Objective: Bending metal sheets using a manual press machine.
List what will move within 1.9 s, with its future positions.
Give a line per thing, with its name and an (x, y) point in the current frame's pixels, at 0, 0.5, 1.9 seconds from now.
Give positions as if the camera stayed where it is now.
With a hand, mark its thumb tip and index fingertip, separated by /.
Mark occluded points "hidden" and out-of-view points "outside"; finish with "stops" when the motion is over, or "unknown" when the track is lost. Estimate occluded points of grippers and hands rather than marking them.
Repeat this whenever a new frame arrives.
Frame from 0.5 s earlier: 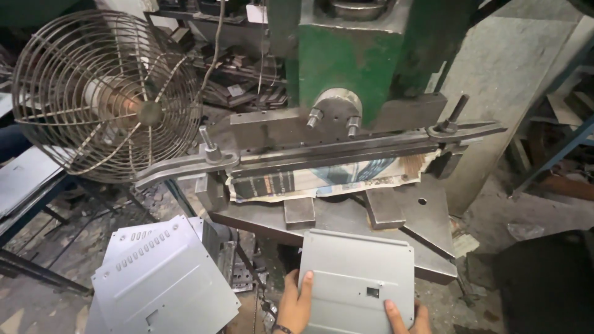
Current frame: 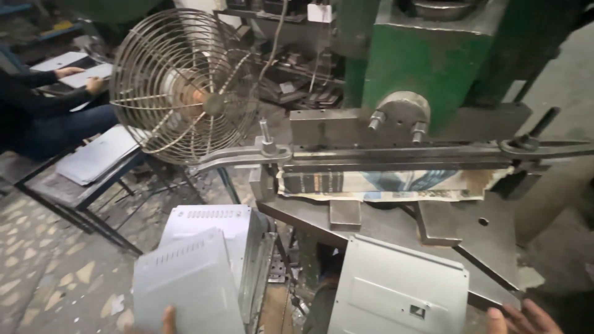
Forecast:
flat grey metal sheet with vent slots: (186, 289) (292, 261) (398, 218)
left hand: (179, 295)/(147, 294) (218, 277)/(230, 261) (359, 274)/(357, 260)
right hand: (492, 305)/(517, 308) (397, 262)/(383, 252) (454, 222)/(447, 222)

